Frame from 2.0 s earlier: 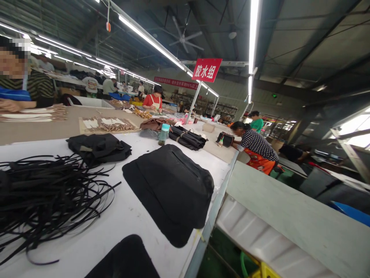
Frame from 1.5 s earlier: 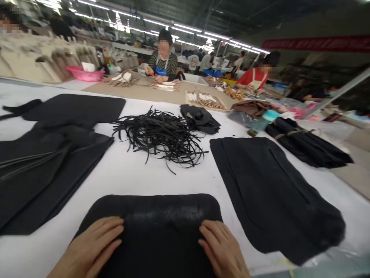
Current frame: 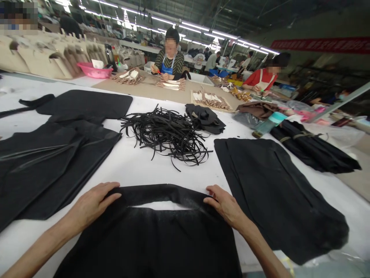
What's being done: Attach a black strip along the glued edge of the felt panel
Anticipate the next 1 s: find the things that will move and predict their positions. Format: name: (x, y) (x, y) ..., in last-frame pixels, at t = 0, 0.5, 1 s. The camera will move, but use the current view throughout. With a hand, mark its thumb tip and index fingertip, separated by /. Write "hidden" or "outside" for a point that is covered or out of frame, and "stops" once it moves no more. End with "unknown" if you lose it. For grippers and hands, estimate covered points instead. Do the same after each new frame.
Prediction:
left hand: (119, 194)/(120, 185) (103, 200)/(95, 206) (105, 196)/(104, 190)
right hand: (206, 198)/(205, 193) (214, 198)/(215, 200) (213, 198)/(213, 192)

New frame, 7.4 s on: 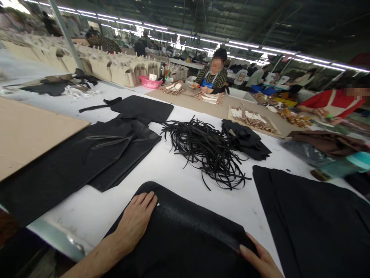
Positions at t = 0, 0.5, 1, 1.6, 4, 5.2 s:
thin black strip: hidden hidden hidden hidden (227, 201) (204, 250)
thin black strip: hidden hidden hidden hidden (274, 174) (250, 262)
right hand: (243, 241)/(234, 229) (259, 245)/(254, 235) (248, 242)/(243, 248) (238, 240)/(239, 239) (272, 182)/(263, 181) (240, 257)/(246, 270)

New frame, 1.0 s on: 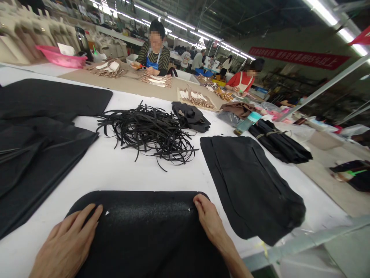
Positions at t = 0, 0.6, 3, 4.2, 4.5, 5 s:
thin black strip: hidden hidden (168, 180) (158, 232) (156, 230) (151, 221)
thin black strip: hidden hidden (201, 141) (197, 216) (205, 213) (197, 210)
right hand: (198, 200)/(195, 206) (192, 202)/(192, 201) (199, 149)/(195, 149) (189, 218)/(195, 224) (201, 214)/(207, 225) (194, 210)/(197, 219)

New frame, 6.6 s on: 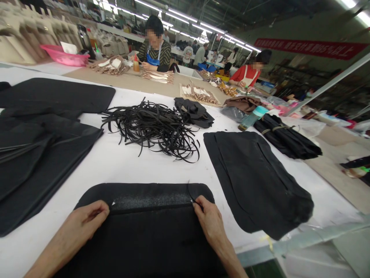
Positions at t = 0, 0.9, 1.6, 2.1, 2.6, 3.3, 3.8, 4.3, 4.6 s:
left hand: (112, 211)/(107, 219) (106, 210)/(104, 218) (107, 208)/(105, 216) (106, 208)/(103, 215) (104, 207)/(106, 206) (96, 228)/(114, 208) (97, 229)/(114, 209) (106, 226)/(118, 211) (113, 227)/(132, 209)

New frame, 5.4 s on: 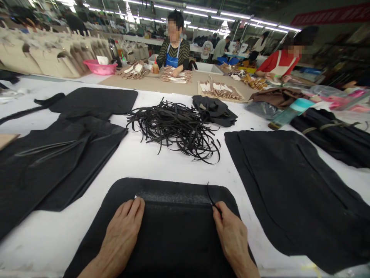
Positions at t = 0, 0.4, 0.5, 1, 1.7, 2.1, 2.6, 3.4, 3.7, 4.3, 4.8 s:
thin black strip: (215, 206) (214, 206) (214, 206) (214, 206) (213, 206) (214, 206) (220, 205) (215, 216) (181, 215) (173, 251) (174, 216)
left hand: (129, 215)/(143, 201) (145, 215)/(156, 201) (154, 218)/(169, 203) (169, 217)/(185, 203) (120, 218)/(140, 202) (154, 217)/(172, 204) (188, 219)/(201, 209) (175, 217)/(192, 210) (156, 227)/(174, 219) (163, 248)/(169, 253) (131, 215)/(133, 228)
right hand: (216, 208)/(215, 212) (216, 208)/(215, 212) (215, 208)/(215, 212) (215, 207)/(213, 210) (214, 208)/(214, 210) (216, 208)/(215, 213) (223, 208)/(220, 212) (218, 217)/(219, 231) (194, 229)/(188, 232) (183, 247)/(183, 258) (211, 217)/(214, 226)

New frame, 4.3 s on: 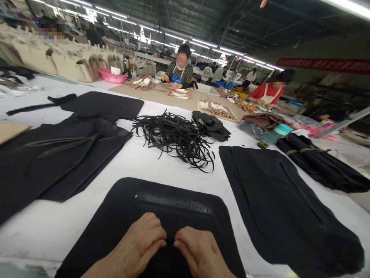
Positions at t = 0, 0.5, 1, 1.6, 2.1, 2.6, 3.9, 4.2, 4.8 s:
thin black strip: (170, 242) (172, 214) (174, 205) (176, 201) (175, 200) (175, 200) (171, 197) stops
left hand: (162, 238)/(167, 245) (134, 208)/(135, 219) (136, 195)/(130, 200) (132, 191)/(133, 195) (135, 191)/(134, 195) (136, 191)/(134, 193) (141, 189)/(134, 194) stops
right hand: (179, 240)/(179, 250) (205, 218)/(206, 228) (207, 209)/(210, 220) (210, 206)/(214, 218) unknown

